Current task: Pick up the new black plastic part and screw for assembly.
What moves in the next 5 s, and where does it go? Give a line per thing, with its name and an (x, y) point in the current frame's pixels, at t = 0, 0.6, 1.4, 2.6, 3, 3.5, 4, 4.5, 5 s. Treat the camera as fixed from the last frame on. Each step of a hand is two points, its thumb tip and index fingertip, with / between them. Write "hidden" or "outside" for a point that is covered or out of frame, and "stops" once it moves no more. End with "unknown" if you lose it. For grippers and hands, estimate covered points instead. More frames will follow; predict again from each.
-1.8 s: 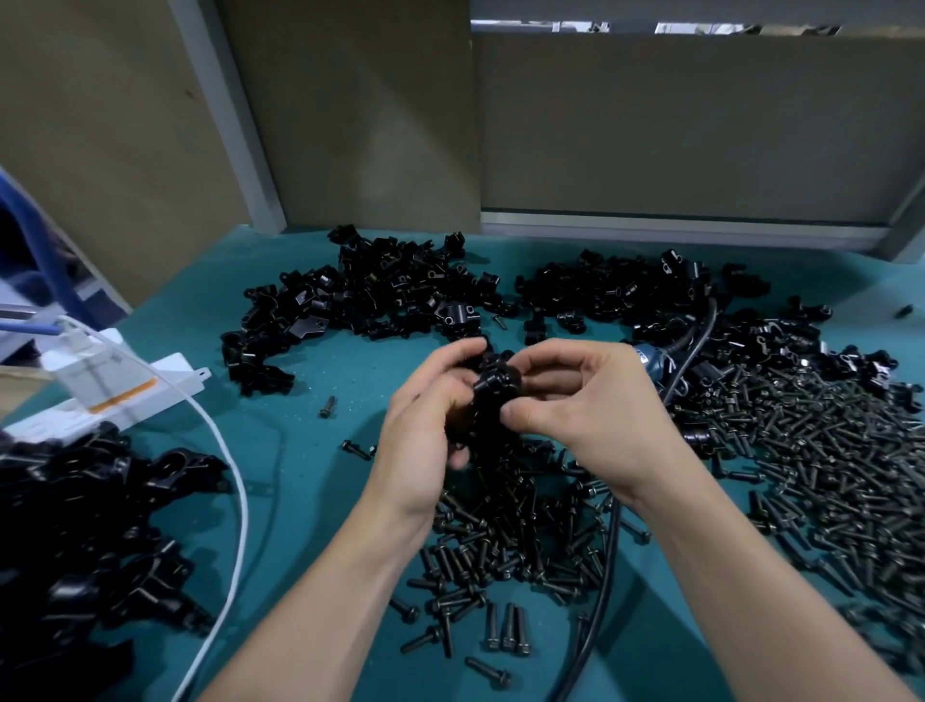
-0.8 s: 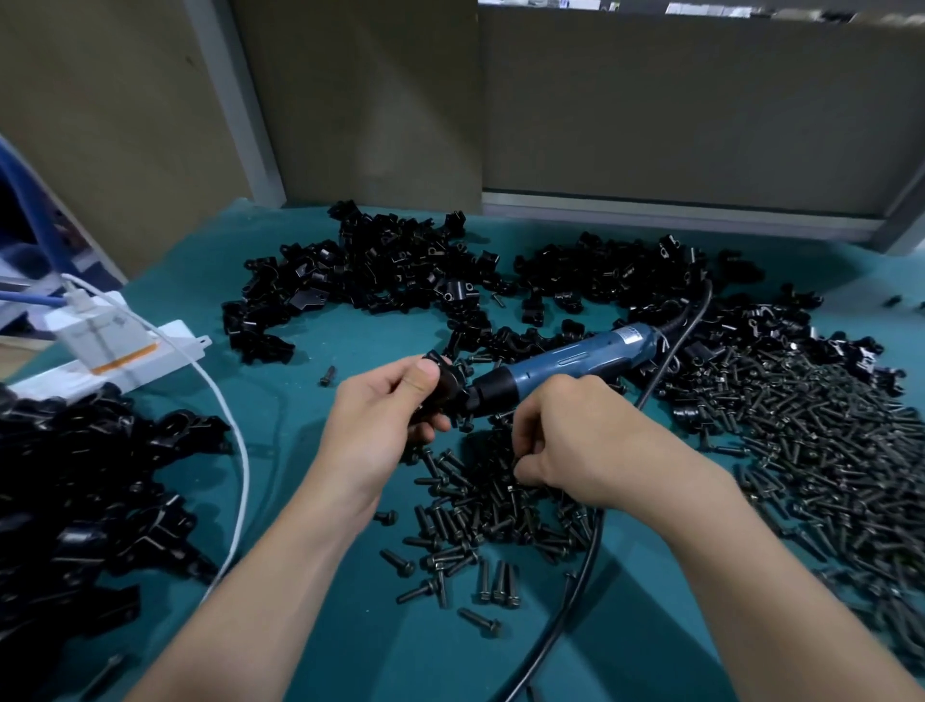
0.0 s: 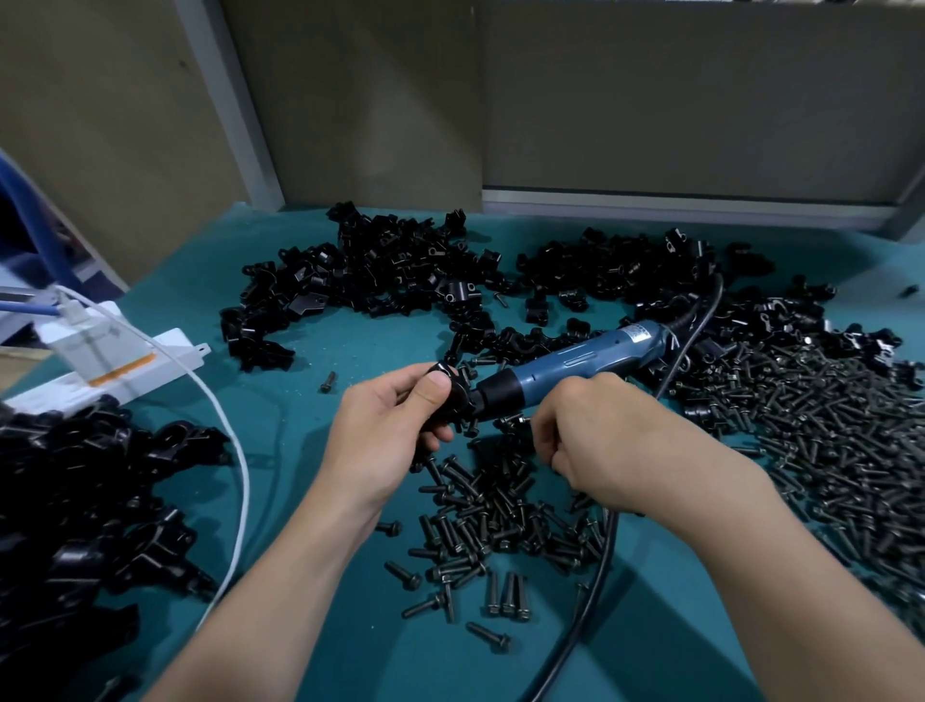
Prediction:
dark metal screw: hidden (515, 433) (488, 386) hidden (482, 391) (489, 393) (484, 390) (476, 388) (483, 388)
left hand: (437, 373)/(454, 368) (449, 378)/(470, 374) (477, 394)/(485, 361) (488, 407)/(499, 365) (476, 409)/(478, 375) (493, 413)/(480, 360) (486, 417)/(488, 374) (488, 404)/(484, 369) (486, 402)/(478, 347)
right hand: (568, 446)/(543, 464) (518, 445)/(504, 450) (499, 390)/(503, 388) (487, 365)/(497, 418) (488, 389)/(490, 410) (493, 389)/(493, 412) (491, 384)/(494, 420) (474, 389)/(480, 403) (487, 391)/(486, 401)

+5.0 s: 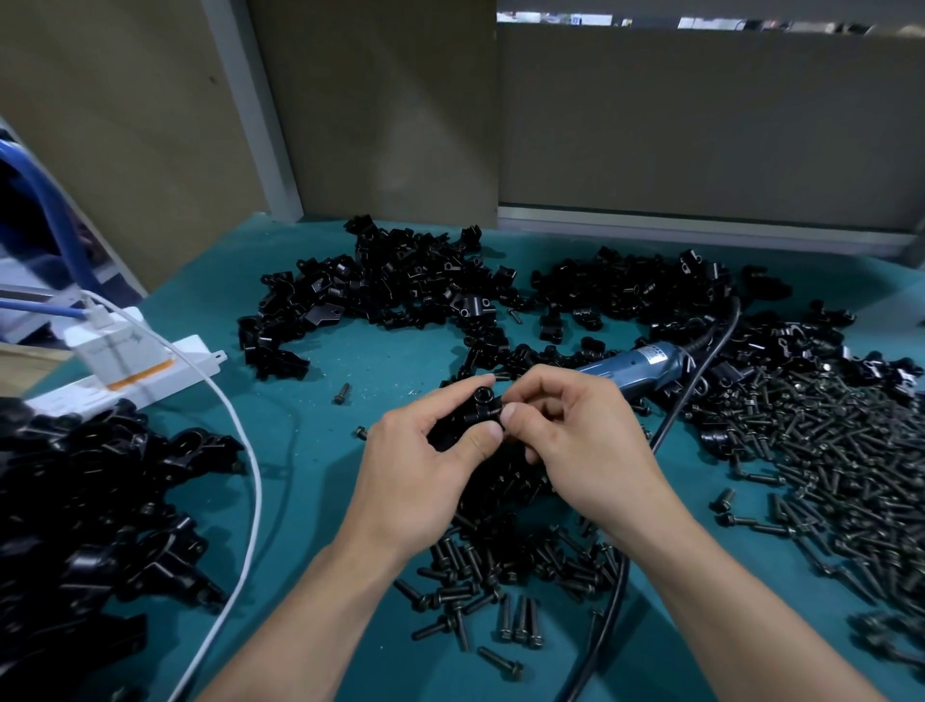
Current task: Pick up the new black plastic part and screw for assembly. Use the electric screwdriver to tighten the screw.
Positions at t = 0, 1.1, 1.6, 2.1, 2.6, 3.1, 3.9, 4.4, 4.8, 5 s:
blue electric screwdriver: (610, 372) (610, 372) (610, 372) (610, 372) (610, 372) (575, 387) (637, 378) (668, 347) (655, 361) (653, 362)
black plastic ring clamp: (471, 414) (470, 415) (474, 417) (473, 416) (463, 410) (418, 390) (440, 400) (466, 412) (465, 416) (464, 420)
left hand: (501, 419)/(495, 363) (494, 412)/(523, 390) (493, 418)/(521, 387) (496, 419)/(523, 387) (488, 408)/(508, 382) (428, 379)/(427, 355) (446, 393)/(449, 363) (478, 411)/(478, 375) (480, 417)/(480, 378) (479, 424)/(481, 385)
right hand: (503, 407)/(501, 418) (505, 410)/(503, 419) (501, 395)/(506, 424) (502, 411)/(511, 441) (530, 373)/(532, 432) (593, 353)/(606, 393) (641, 319)/(635, 338) (662, 295)/(671, 314) (638, 313)/(656, 324) (636, 317)/(656, 325)

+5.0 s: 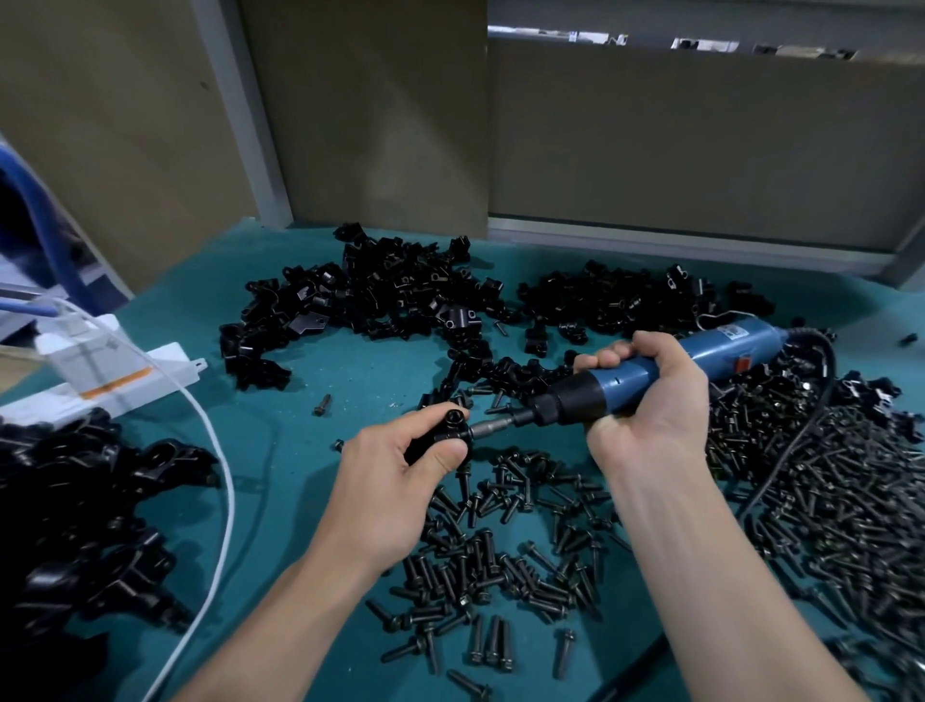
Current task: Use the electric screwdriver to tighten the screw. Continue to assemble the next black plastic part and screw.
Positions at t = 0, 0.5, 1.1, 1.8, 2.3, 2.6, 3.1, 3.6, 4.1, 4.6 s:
blue electric screwdriver: (632, 381) (625, 383) (621, 385) (631, 353) (622, 378) (598, 374) (563, 399) (598, 389) stops
black plastic ring clamp: (442, 436) (436, 435) (434, 439) (453, 459) (417, 412) (409, 414) (397, 410) (393, 412) (417, 413) (418, 412)
dark metal screw: hidden hidden hidden hidden hidden hidden hidden (515, 514) (473, 393) (461, 401)
left hand: (457, 440)/(460, 400) (453, 442)/(459, 401) (454, 442)/(459, 402) (454, 440)/(469, 431) (438, 430)/(450, 413) (435, 441)/(427, 406) (429, 420)/(415, 395) (421, 416)/(410, 389) (460, 435)/(443, 394) (460, 437)/(450, 398)
right hand: (616, 335)/(636, 343) (608, 338)/(629, 344) (601, 340)/(625, 346) (609, 318)/(631, 297) (625, 351)/(626, 341) (577, 364)/(596, 368) (576, 380)/(615, 413) (528, 523)/(522, 499) (499, 383)/(482, 390) (474, 385)/(472, 408)

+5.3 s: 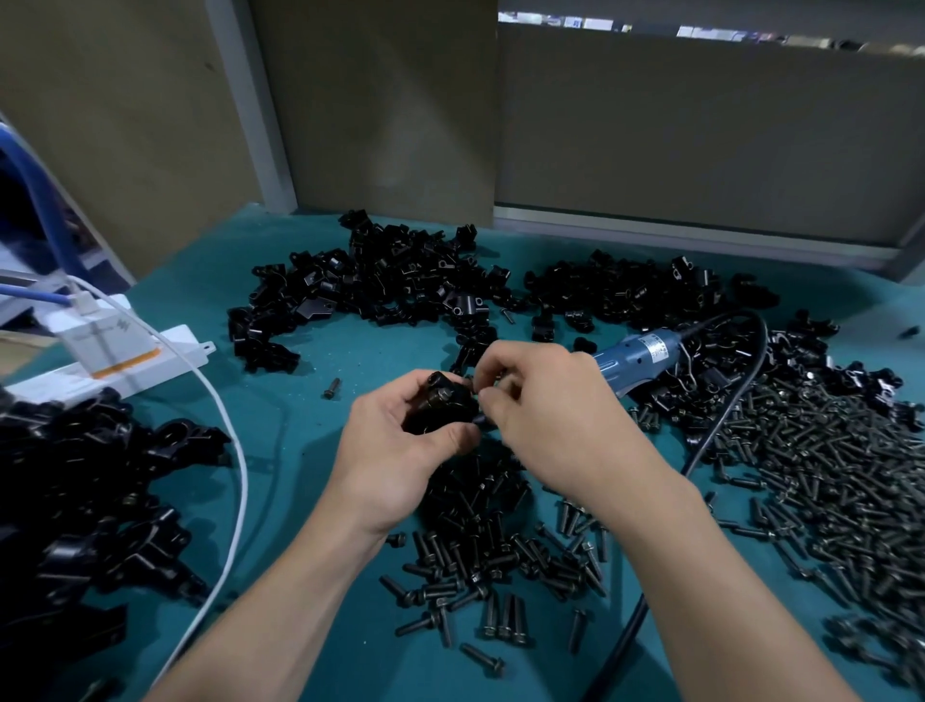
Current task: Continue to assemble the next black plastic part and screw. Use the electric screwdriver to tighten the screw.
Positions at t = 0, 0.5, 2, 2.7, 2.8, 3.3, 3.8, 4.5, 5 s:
blue electric screwdriver: (622, 365) (622, 365) (622, 365) (567, 375) (570, 369) (609, 363) (642, 351) (622, 367) (616, 365)
black plastic ring clamp: (441, 404) (437, 408) (454, 411) (402, 393) (407, 394) (405, 394) (452, 425) (450, 443) (448, 447)
dark metal screw: (474, 392) hidden hidden (413, 365) (418, 366) (418, 370) hidden hidden hidden
left hand: (485, 428)/(477, 388) (478, 433)/(472, 389) (505, 424)/(494, 395) (434, 376)/(421, 420) (437, 376)/(424, 412) (442, 381)/(427, 415) (495, 442)/(471, 428) (481, 462)/(452, 464) (481, 461)/(441, 467)
right hand: (484, 383)/(483, 400) (479, 392)/(484, 426) (476, 362)/(476, 392) (562, 353)/(564, 388) (551, 349)/(562, 381) (583, 356)/(594, 363) (613, 306)/(629, 314) (595, 325)/(616, 335) (589, 325)/(612, 334)

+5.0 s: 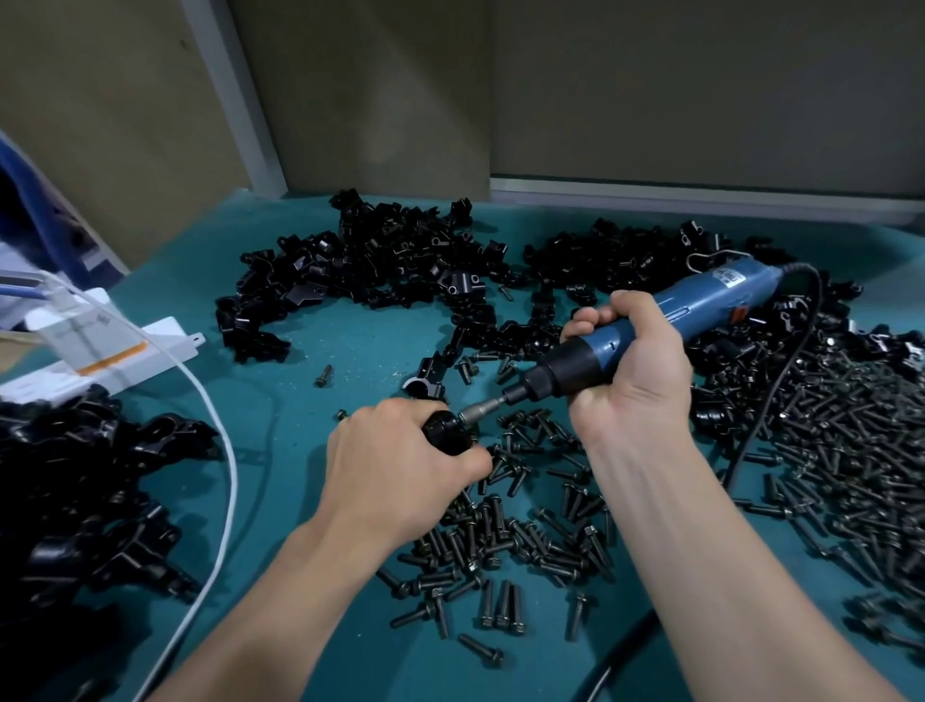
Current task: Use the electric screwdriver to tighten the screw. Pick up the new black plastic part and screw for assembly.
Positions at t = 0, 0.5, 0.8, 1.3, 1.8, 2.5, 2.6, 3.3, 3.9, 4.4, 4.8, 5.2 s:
blue electric screwdriver: (619, 339) (624, 338) (617, 339) (621, 339) (629, 342) (608, 366) stops
black plastic ring clamp: (445, 431) (450, 431) (448, 432) (453, 426) (404, 400) (397, 374) (418, 376) (398, 382) (257, 356) (280, 374) (328, 401) (337, 396)
left hand: (479, 446)/(439, 453) (482, 447)/(441, 458) (480, 450)/(436, 459) (491, 433)/(439, 453) (383, 352)/(396, 417) (429, 371)/(430, 318) (435, 378)/(442, 333) (388, 364)/(402, 314) (253, 351)/(280, 283) (282, 378)/(289, 307) (305, 401)/(322, 343) (321, 435)/(323, 368)
right hand: (591, 298)/(615, 307) (593, 293)/(615, 301) (589, 294)/(612, 301) (623, 289)/(618, 295) (631, 315)/(633, 304) (517, 363)/(507, 326) (444, 380)/(457, 332) (411, 381)/(381, 369) (284, 353)/(226, 322) (306, 370)/(257, 353) (334, 410)/(349, 391) (362, 413)/(347, 396)

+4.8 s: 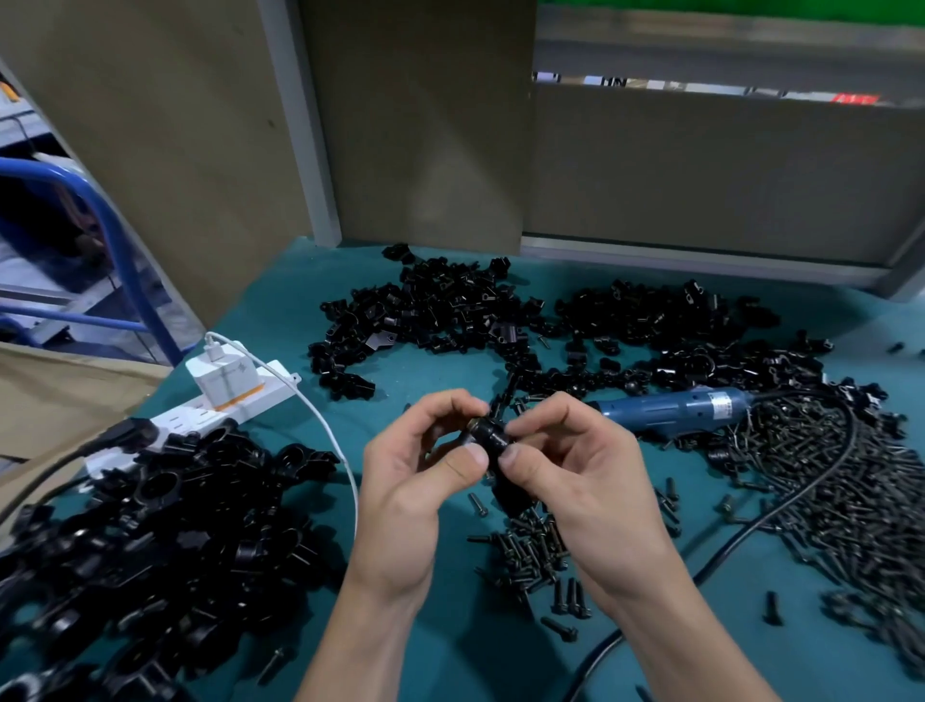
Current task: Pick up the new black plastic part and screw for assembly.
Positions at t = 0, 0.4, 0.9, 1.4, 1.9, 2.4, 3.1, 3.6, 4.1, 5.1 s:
black plastic ring clamp: (493, 452) (498, 449) (503, 455) (499, 467) (463, 468) (203, 466) hidden hidden hidden hidden
black plastic clamp half: hidden hidden hidden hidden hidden hidden hidden (393, 346) (466, 402) (584, 420)
black plastic clamp half: hidden hidden hidden hidden hidden hidden hidden hidden (505, 353) (598, 437)
left hand: (483, 452)/(489, 413) (489, 474)/(487, 429) (490, 488)/(471, 440) (492, 507)/(495, 427) (437, 497)/(471, 438) (192, 514)/(161, 444) (405, 401)/(394, 355) (407, 365)/(366, 329) (450, 409)/(464, 373) (585, 427)/(604, 400)
right hand: (493, 457)/(504, 445) (511, 459)/(511, 450) (521, 477)/(551, 466) (513, 488)/(532, 469) (463, 495)/(472, 471) (259, 485)/(189, 479) (412, 376)/(395, 313) (458, 352)/(436, 320) (494, 361)/(478, 356) (578, 450)/(595, 429)

